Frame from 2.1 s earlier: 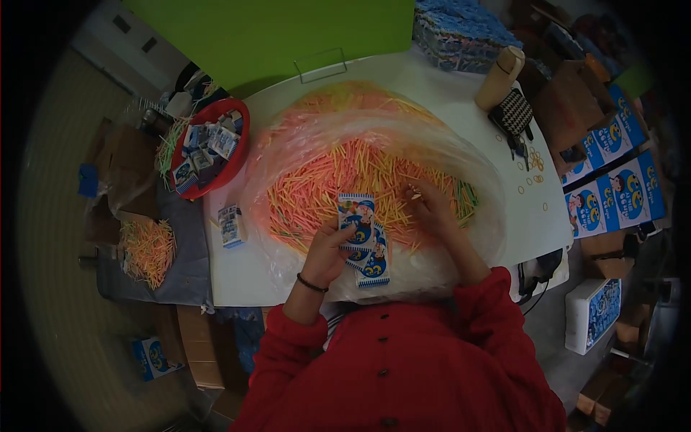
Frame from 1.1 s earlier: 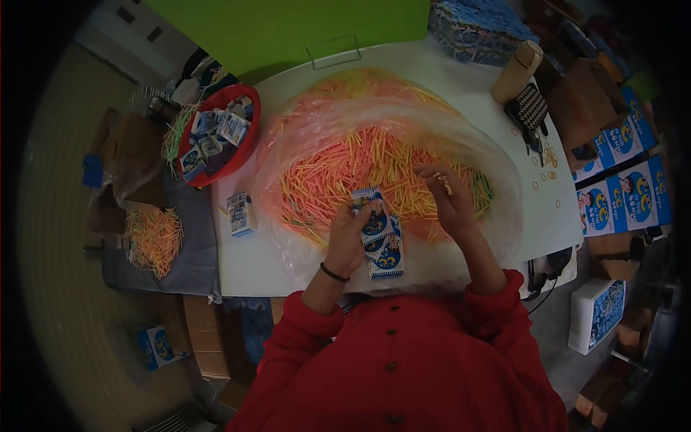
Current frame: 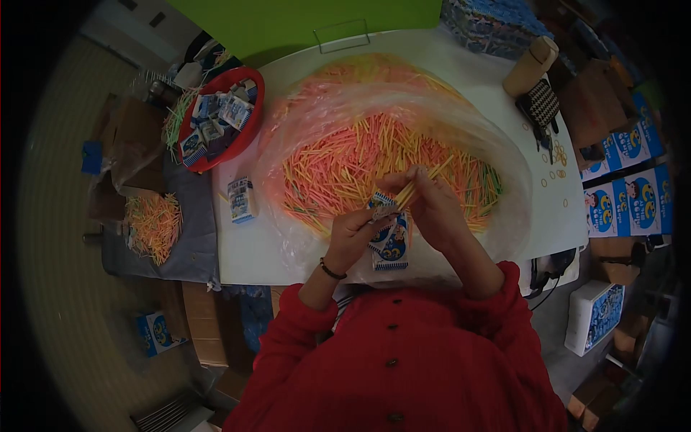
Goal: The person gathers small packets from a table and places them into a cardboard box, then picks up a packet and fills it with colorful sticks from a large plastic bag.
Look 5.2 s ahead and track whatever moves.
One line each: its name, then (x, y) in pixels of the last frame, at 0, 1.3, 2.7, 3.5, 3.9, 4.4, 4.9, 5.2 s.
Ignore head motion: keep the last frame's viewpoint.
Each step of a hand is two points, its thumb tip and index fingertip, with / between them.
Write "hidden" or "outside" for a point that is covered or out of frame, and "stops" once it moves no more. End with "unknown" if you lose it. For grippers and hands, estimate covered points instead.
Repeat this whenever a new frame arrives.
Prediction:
blue and white packet: (383, 214) (372, 214) (388, 176) (301, 229) (259, 256) (262, 260) stops
blue and white packet: (390, 235) (390, 235) (390, 235) (390, 235) (390, 235) (390, 235) (366, 205) (349, 196)
bunch of colorful sticks: hidden hidden hidden hidden hidden hidden (443, 186) (464, 158)
left hand: (384, 221)/(391, 213) (368, 219)/(373, 213) (387, 182)/(387, 156) (295, 224)/(287, 213) (262, 248)/(242, 242) (376, 224)/(362, 221) (356, 214)/(352, 187) (345, 203)/(341, 190)
right hand: (419, 168)/(406, 180) (452, 170)/(447, 168) (406, 170)/(405, 155) (456, 175)/(449, 169) (449, 207)/(451, 188) (432, 203)/(431, 190) (438, 194)/(433, 180) (449, 165)/(446, 163)

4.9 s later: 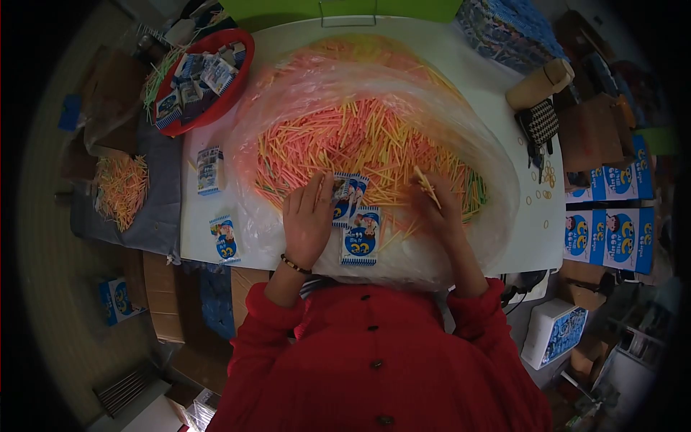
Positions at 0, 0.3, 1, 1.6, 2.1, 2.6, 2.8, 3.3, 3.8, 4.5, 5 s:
blue and white packet: (342, 197) (324, 185) (327, 172) (364, 210) (367, 216) (366, 220) (369, 221) (353, 225) (228, 226) (230, 234) (230, 234)
blue and white packet: hidden (339, 191) (339, 191) (339, 191) (339, 191) (339, 191) (339, 191) (339, 191) (339, 191) (325, 181) (315, 186)
bunch of colorful sticks: (426, 187) (454, 161) (458, 166) (439, 171) (398, 200) (395, 202) (378, 212) hidden hidden hidden hidden
left hand: (329, 202)/(329, 173) (319, 189)/(316, 175) (316, 187)/(316, 164) (354, 207)/(363, 204) (357, 214)/(365, 214) (363, 230)/(370, 219) (365, 229)/(372, 216) (356, 236)/(359, 208) (226, 219)/(205, 212) (316, 183)/(314, 173) (308, 183)/(312, 176)
right hand: (420, 194)/(417, 179) (437, 166)/(433, 163) (449, 163)/(441, 160) (437, 174)/(430, 170) (397, 203)/(388, 208) (388, 207)/(377, 207) (374, 219)/(362, 207) (374, 218)/(376, 213) (424, 201)/(421, 192) (422, 222)/(431, 200) (431, 212)/(432, 201)

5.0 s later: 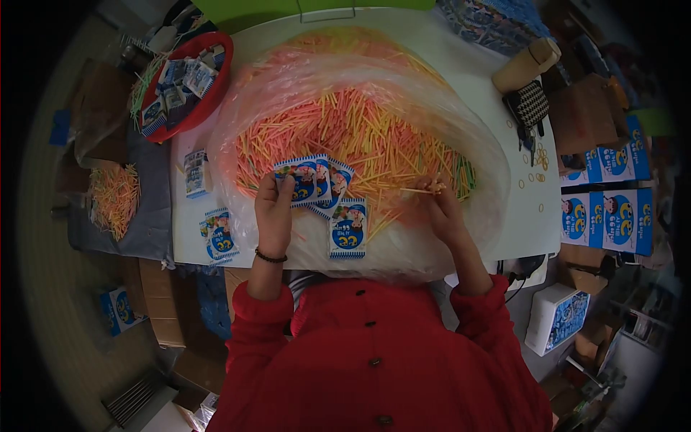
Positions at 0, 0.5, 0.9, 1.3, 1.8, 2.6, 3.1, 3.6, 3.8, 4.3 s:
blue and white packet: (297, 180) (285, 161) (323, 186) (339, 199) (328, 202) (339, 192) (345, 205) (346, 218) (344, 214) (345, 225)
bunch of colorful sticks: (434, 187) (442, 167) (429, 162) hidden hidden (404, 182) (406, 182) (402, 190) (375, 209) (395, 201)
left hand: (290, 178)/(294, 171) (282, 172)/(279, 154) (310, 183)/(324, 174) (328, 200)/(341, 193) (317, 204)/(329, 194) (327, 193)/(343, 187) (345, 201)/(357, 198) (346, 213)/(354, 206) (328, 200)/(348, 196) (347, 229)/(352, 219)
right hand: (417, 200)/(418, 189) (433, 167)/(428, 168) (425, 167)/(422, 167) (393, 179)/(412, 174) (397, 163)/(403, 164) (408, 182)/(400, 176) (399, 185)/(387, 188) (400, 189)/(391, 198) (362, 217)/(357, 217) (403, 198)/(388, 205)

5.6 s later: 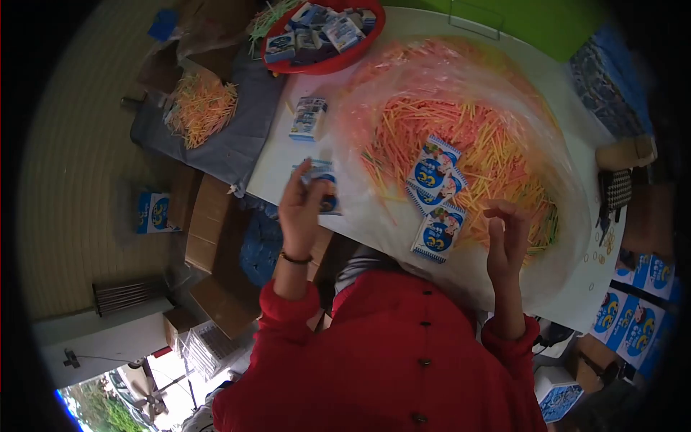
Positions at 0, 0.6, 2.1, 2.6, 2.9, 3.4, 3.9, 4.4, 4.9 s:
blue and white packet: (433, 165) (437, 167) (442, 200) (457, 216) (459, 222) (460, 223) (463, 211) (454, 221) (455, 224)
bunch of colorful sticks: hidden hidden (533, 185) (502, 206) (537, 200) (536, 208) (487, 218) (518, 215) (510, 216)
left hand: (321, 184)/(309, 162) (430, 167)/(420, 154) (445, 203)/(453, 195) (450, 207)/(462, 208) (454, 210)/(465, 211) (453, 215)/(460, 215) (447, 202)/(462, 203) (449, 216)/(456, 209) (447, 218)/(451, 213)
right hand: (491, 220)/(496, 209) (510, 210)/(509, 205) (534, 179)/(527, 171) (490, 209)/(494, 197) (540, 187)/(531, 184) (529, 203)/(524, 198) (486, 219)/(482, 216) (513, 211)/(508, 206) (509, 214)/(505, 207)

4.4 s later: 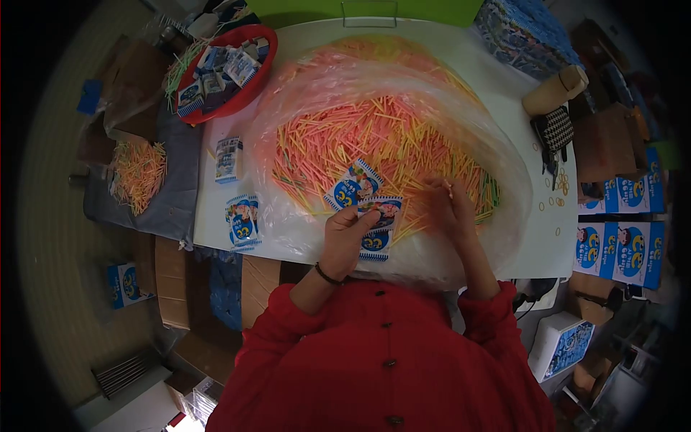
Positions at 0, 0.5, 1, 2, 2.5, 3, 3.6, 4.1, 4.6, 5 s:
blue and white packet: (379, 217) (382, 220) (380, 217) (393, 186) (364, 218) (234, 219) (240, 211) (250, 219) (237, 214) (235, 216)
bunch of colorful sticks: (446, 190) (438, 193) (435, 199) hidden hidden hidden hidden hidden hidden hidden
bunch of colorful sticks: hidden hidden hidden hidden hidden hidden (480, 180) (479, 182) (471, 183) (445, 192)
left hand: (372, 214)/(378, 205) (372, 217)/(375, 210) (381, 225)/(381, 216) (390, 196)/(392, 170) (363, 219)/(356, 207) (217, 215)/(208, 205) (230, 196)/(212, 178) (246, 210)/(225, 190) (257, 206)/(230, 195) (352, 198)/(339, 171)
right hand: (440, 188)/(434, 184) (436, 192)/(430, 186) (437, 202)/(420, 206) (414, 188)/(414, 178) (423, 201)/(422, 198) (493, 201)/(495, 200) (458, 197)/(468, 195) (472, 190)/(470, 183) (456, 188)/(454, 181) (442, 198)/(437, 185)

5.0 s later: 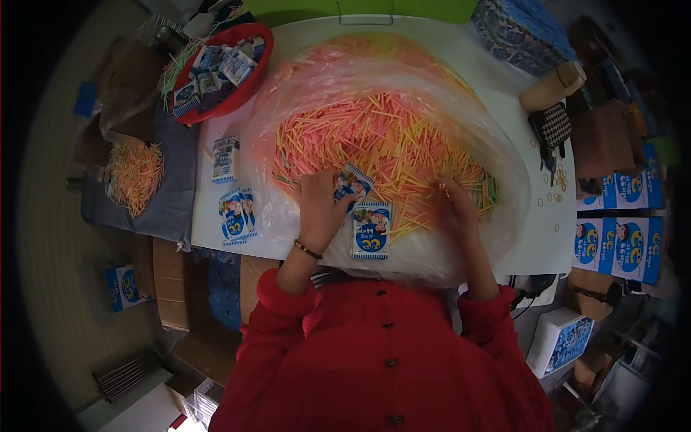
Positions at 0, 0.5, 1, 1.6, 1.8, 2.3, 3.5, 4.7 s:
blue and white packet: (350, 188) (333, 187) (388, 208) (382, 220) (380, 218) (383, 202) (302, 230) (244, 215)
bunch of colorful sticks: (444, 189) (460, 188) (427, 193) (413, 194) (402, 205) hidden hidden hidden
left hand: (350, 196)/(337, 169) (324, 182)/(325, 174) (375, 199)/(387, 201) (376, 223)/(384, 212) (376, 219)/(384, 203) (375, 204)/(387, 187) (310, 233)/(296, 207) (368, 232)/(347, 218)
right hand: (441, 195)/(435, 182) (453, 183)/(450, 180) (417, 192)/(406, 199) (413, 195)/(399, 195) (390, 216)/(381, 204) (400, 208)/(402, 184) (431, 203)/(426, 201) (478, 193)/(483, 187)

